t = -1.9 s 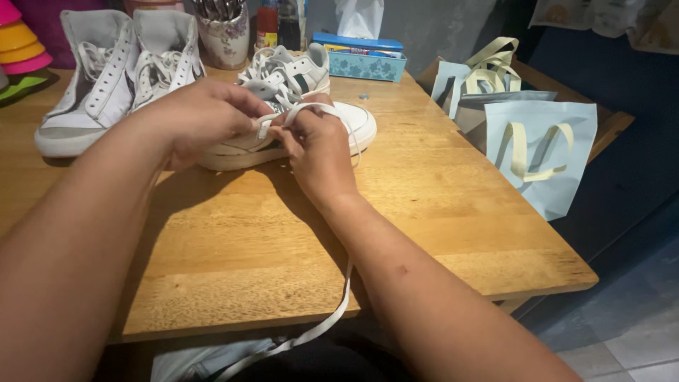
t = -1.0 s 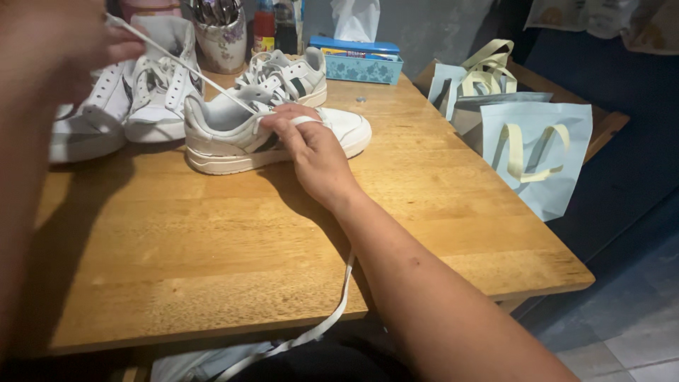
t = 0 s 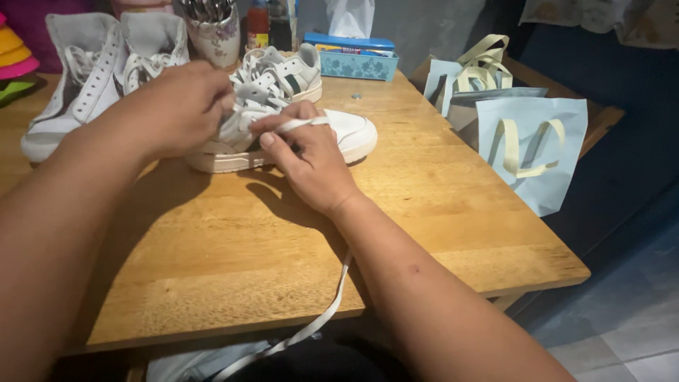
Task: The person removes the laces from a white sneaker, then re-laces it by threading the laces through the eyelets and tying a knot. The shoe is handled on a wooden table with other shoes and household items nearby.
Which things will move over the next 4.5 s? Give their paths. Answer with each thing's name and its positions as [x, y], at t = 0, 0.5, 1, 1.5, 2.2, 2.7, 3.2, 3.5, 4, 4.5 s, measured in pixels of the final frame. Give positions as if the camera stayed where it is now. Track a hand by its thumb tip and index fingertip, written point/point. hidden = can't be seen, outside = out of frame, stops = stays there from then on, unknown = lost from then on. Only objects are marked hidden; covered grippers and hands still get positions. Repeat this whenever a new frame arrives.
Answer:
white sneaker with green stripes: [271, 138] [269, 140] [270, 140] [271, 141] [264, 139] [261, 141] [266, 140] [270, 140] [260, 126] [262, 145]
white shoelace: [281, 124] [272, 115] [274, 111] [274, 113] [267, 112] [264, 115] [272, 116] [277, 119] [273, 113] [262, 135]
left hand: [229, 101]/[223, 98] [114, 62]/[106, 67] [228, 110]/[232, 103] [217, 111]/[214, 112] [197, 87]/[199, 92] [228, 116]/[231, 108] [209, 113]/[195, 113] [255, 92]/[225, 65] [252, 67]/[248, 38] [236, 74]/[247, 65]
right hand: [266, 140]/[256, 133] [266, 134]/[269, 132] [275, 114]/[286, 129] [283, 108]/[284, 119] [268, 113]/[264, 117] [261, 115]/[258, 124] [271, 125]/[270, 138] [302, 116]/[304, 116] [288, 129]/[296, 139] [303, 122]/[290, 113]

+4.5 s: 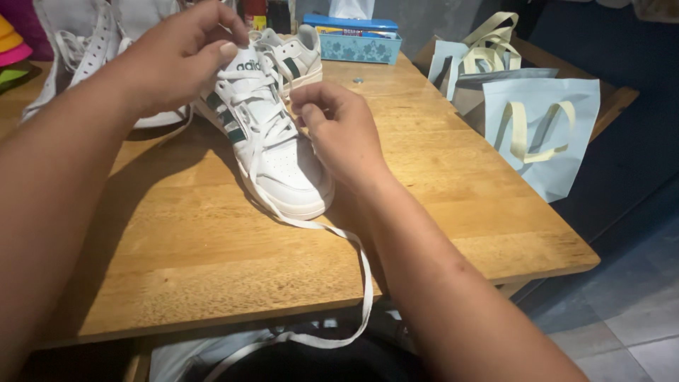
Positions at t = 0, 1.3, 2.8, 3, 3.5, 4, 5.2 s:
white sneaker with green stripes: [260, 129] [263, 142] [262, 150] stops
white shoelace: [260, 119] [268, 105] [255, 129] [239, 127] [231, 106] [234, 125] [275, 104]
left hand: [231, 54]/[243, 44] [217, 61]/[234, 66] [240, 119]/[228, 121] [210, 127]/[204, 125] [202, 113]/[203, 122] [192, 148]/[183, 158] [259, 110]/[260, 100]
right hand: [302, 104]/[289, 95] [307, 18]/[287, 24] [273, 127]/[278, 120] [272, 127]/[280, 121] [291, 104]/[277, 101] [289, 105]/[290, 117] [301, 87]/[296, 95]

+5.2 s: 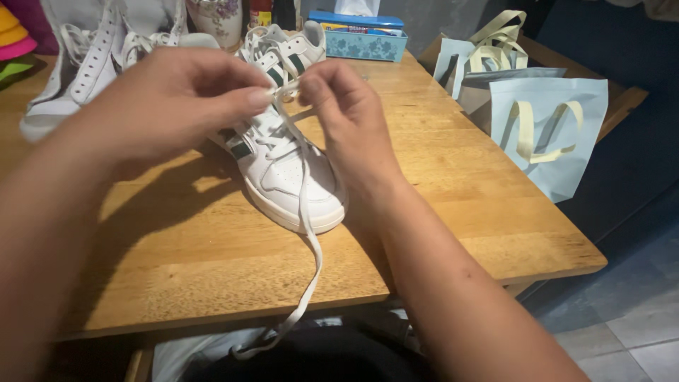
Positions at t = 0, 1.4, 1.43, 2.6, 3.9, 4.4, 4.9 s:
white shoelace: [282, 101] [271, 113] [271, 112] [278, 117] [269, 103] [281, 96] [290, 99]
left hand: [266, 106]/[267, 97] [261, 127]/[264, 135] [256, 129]/[259, 136] [275, 133]/[269, 160] [250, 88]/[246, 100] [292, 71]/[294, 77] [243, 135]/[253, 112]
right hand: [308, 84]/[303, 92] [317, 72]/[313, 87] [321, 71]/[316, 85] [307, 73]/[307, 83] [362, 67]/[388, 50] [272, 109]/[269, 118] [296, 93]/[302, 95]

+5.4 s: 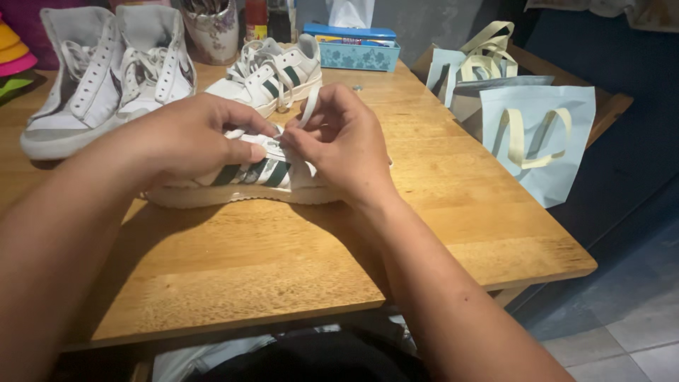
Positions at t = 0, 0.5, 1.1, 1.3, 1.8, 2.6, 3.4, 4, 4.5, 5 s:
white shoelace: [299, 119] [293, 126] [288, 129] [288, 126] [283, 131] [267, 142] [282, 124] [256, 128] [226, 125] [228, 126]
left hand: [265, 153]/[273, 141] [271, 150]/[272, 146] [275, 133]/[267, 147] [265, 130]/[260, 135] [274, 133]/[273, 146] [265, 128]/[267, 141] [250, 176]/[264, 148] [252, 109]/[249, 121] outside outside/[133, 4]
right hand: [287, 128]/[305, 112] [283, 149]/[296, 128] [274, 154]/[292, 131] [274, 154]/[293, 128] [273, 155]/[294, 145] [269, 131]/[282, 152] [329, 60]/[319, 66] [332, 77]/[342, 72] [303, 128]/[284, 116] [300, 125]/[281, 116]

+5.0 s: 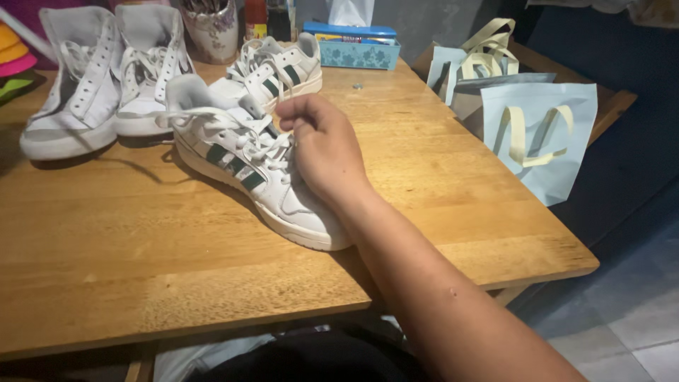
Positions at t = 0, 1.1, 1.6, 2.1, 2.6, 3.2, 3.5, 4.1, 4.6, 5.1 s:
white shoelace: [228, 125] [234, 136] [242, 135] [249, 143] [238, 116] [289, 129] [286, 98] [287, 106] [268, 99] [281, 77]
left hand: outside/[132, 4] [189, 99]/[181, 106] [199, 98]/[194, 69] [242, 122]/[227, 129] [242, 88]/[221, 88] [244, 119]/[237, 92] [269, 55]/[267, 71] [302, 110]/[276, 118] outside/[238, 24] [218, 26]/[201, 51]
right hand: [299, 123]/[280, 115] [275, 156]/[280, 153] [313, 145]/[287, 129] [314, 142]/[293, 135] [236, 135]/[244, 140] [322, 37]/[306, 57] [310, 6]/[299, 43] [302, 3]/[295, 19] [276, 106]/[274, 119] [290, 73]/[277, 83]

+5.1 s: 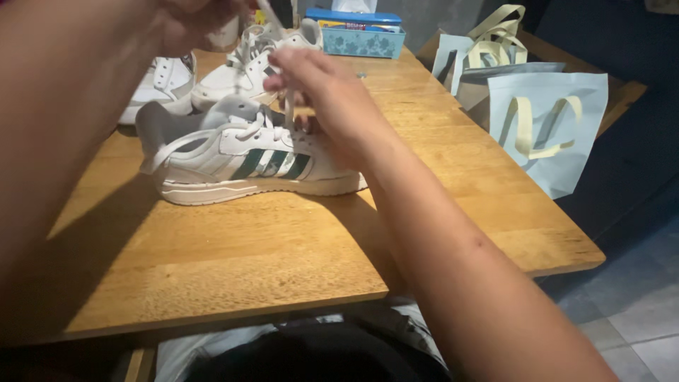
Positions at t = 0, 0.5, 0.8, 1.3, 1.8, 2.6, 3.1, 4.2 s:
white shoelace: [284, 69] [277, 61] [271, 81] [268, 56] [284, 82] [269, 62] [269, 81] [250, 92]
left hand: [220, 15]/[204, 41] [213, 23]/[198, 48] [223, 28]/[208, 54] [229, 12]/[223, 44] [288, 52]/[296, 71] [251, 1]/[246, 13] [285, 24]/[289, 36] outside
right hand: [294, 65]/[281, 74] [272, 69]/[266, 53] [261, 97]/[286, 82] [264, 52]/[263, 70] [286, 66]/[280, 82] [284, 58]/[277, 63] [290, 39]/[281, 70] [315, 58]/[311, 55]

